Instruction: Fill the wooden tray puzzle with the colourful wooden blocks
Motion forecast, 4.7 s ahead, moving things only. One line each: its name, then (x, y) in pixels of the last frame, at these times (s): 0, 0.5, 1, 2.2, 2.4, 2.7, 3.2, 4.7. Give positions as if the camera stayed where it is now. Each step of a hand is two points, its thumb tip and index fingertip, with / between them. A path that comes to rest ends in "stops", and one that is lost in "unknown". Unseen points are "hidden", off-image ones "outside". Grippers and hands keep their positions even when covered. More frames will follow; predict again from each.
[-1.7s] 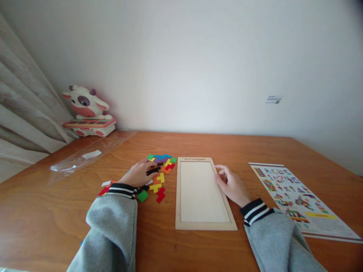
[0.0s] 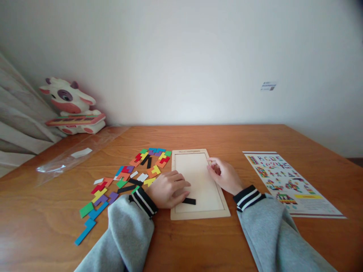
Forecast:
black wooden bar: (188, 201) (188, 202) (183, 212) stops
black wooden bar: (149, 162) (149, 162) (149, 162) (181, 175) (188, 178) (195, 183) (203, 185) (218, 203)
left hand: (188, 194)/(192, 188) (187, 188)/(185, 193) (186, 182)/(185, 184) (162, 164)/(165, 162) (182, 180)/(188, 179) (187, 186)/(195, 185) (186, 184)/(195, 178) (180, 177)/(184, 172)
right hand: (208, 167)/(206, 162) (192, 192)/(192, 195) (194, 217)/(185, 210) (203, 166)/(202, 166) (199, 173)/(196, 169) (194, 181)/(192, 179) (201, 187)/(194, 175) (202, 182)/(206, 183)

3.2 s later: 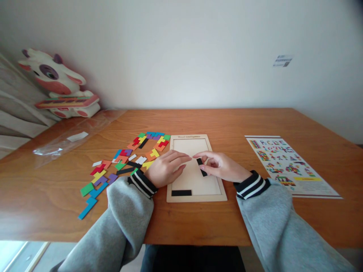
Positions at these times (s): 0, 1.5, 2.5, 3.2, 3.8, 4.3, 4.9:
black wooden bar: (202, 167) (216, 184) stops
black wooden bar: (143, 144) (143, 144) (148, 145) (151, 146) (193, 164) (198, 150) (197, 145)
left hand: (185, 166)/(193, 161) (179, 160)/(183, 155) (146, 149)/(147, 142) (150, 149)/(153, 145) (188, 167)/(191, 168) (180, 161)/(184, 159) (180, 161)/(185, 159)
right hand: (199, 169)/(193, 158) (201, 165)/(205, 166) (205, 155)/(206, 154) (206, 155)/(205, 154) (198, 163)/(192, 157) (201, 160)/(195, 150) (199, 156)/(192, 149)

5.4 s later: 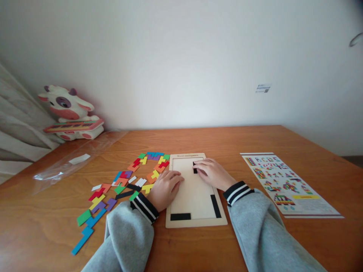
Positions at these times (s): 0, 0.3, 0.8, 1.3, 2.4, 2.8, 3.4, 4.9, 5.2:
black wooden bar: (195, 168) (194, 167) (197, 162) (196, 159) stops
black wooden bar: (134, 187) (134, 187) (134, 187) (134, 187) (137, 184) (138, 182) (182, 170) (173, 162) (172, 162)
left hand: (179, 182)/(185, 181) (179, 182)/(185, 181) (180, 182)/(185, 180) (173, 179)/(179, 177) (134, 188)/(143, 177) (135, 188)/(144, 177) (178, 169)/(182, 171) (185, 174)/(179, 167) (185, 174)/(178, 168)
right hand: (199, 170)/(193, 169) (195, 169)/(194, 167) (192, 172)/(193, 165) (196, 167)/(195, 159) (207, 155)/(205, 155) (207, 155)/(205, 156) (207, 156)/(207, 155) (206, 158)/(205, 159) (204, 159)/(204, 160)

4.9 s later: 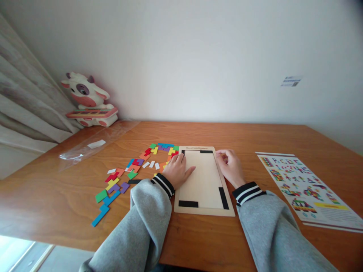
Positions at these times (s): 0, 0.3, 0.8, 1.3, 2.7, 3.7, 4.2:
orange U-shaped block: (162, 166) hidden hidden hidden (180, 161) (187, 194) (185, 195)
left hand: (195, 167)/(189, 160) (195, 167)/(188, 161) (188, 164)/(187, 155) (161, 171)/(165, 160) (187, 159)/(181, 159) (186, 166)/(186, 167) (185, 164)/(185, 164)
right hand: (218, 154)/(217, 154) (216, 154)/(215, 155) (216, 159)/(214, 156) (216, 158)/(215, 155) (205, 163)/(204, 161) (189, 192)/(186, 191) (187, 197)/(183, 191)

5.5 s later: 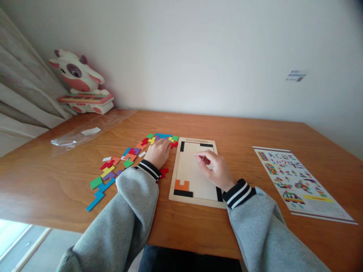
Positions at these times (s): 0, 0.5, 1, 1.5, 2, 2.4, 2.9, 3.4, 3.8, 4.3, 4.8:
orange U-shaped block: hidden (197, 159) (205, 156) (214, 185) (219, 192) stops
orange U-shaped block: (142, 146) (142, 146) (142, 146) (142, 146) (142, 146) (142, 146) hidden hidden hidden (137, 139) (177, 147)
left hand: (170, 145)/(172, 145) (196, 162)/(195, 160) (194, 162)/(194, 159) (187, 160)/(190, 160) (188, 161)/(190, 161) (175, 148)/(173, 142) (149, 144)/(144, 144) (148, 144)/(143, 139) (147, 142)/(144, 143) (139, 139)/(135, 134) (180, 148)/(181, 139)
right hand: (198, 159)/(193, 157) (197, 158)/(192, 158) (202, 155)/(201, 154) (206, 185)/(206, 179) (210, 194)/(205, 179) (206, 164)/(207, 164) (211, 158)/(208, 154) (218, 160)/(208, 150) (217, 163)/(211, 146) (215, 159)/(213, 144) (208, 152)/(203, 148)

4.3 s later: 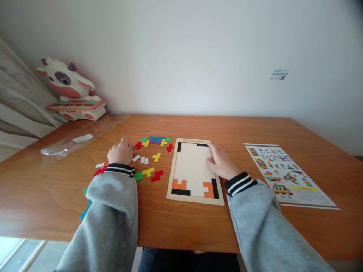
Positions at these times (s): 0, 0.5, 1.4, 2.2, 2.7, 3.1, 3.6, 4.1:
orange U-shaped block: (130, 144) (168, 148) (207, 153) (202, 149) stops
left hand: (132, 143)/(129, 138) (172, 150)/(172, 140) (190, 168)/(194, 167) (188, 167)/(192, 167) (187, 167)/(191, 163) (169, 151)/(168, 144) (148, 149)/(140, 147) (150, 153)/(148, 148)
right hand: (208, 158)/(206, 143) (200, 152)/(196, 148) (204, 151)/(202, 153) (201, 159)/(199, 150) (198, 157)/(201, 148) (201, 155)/(205, 145) stops

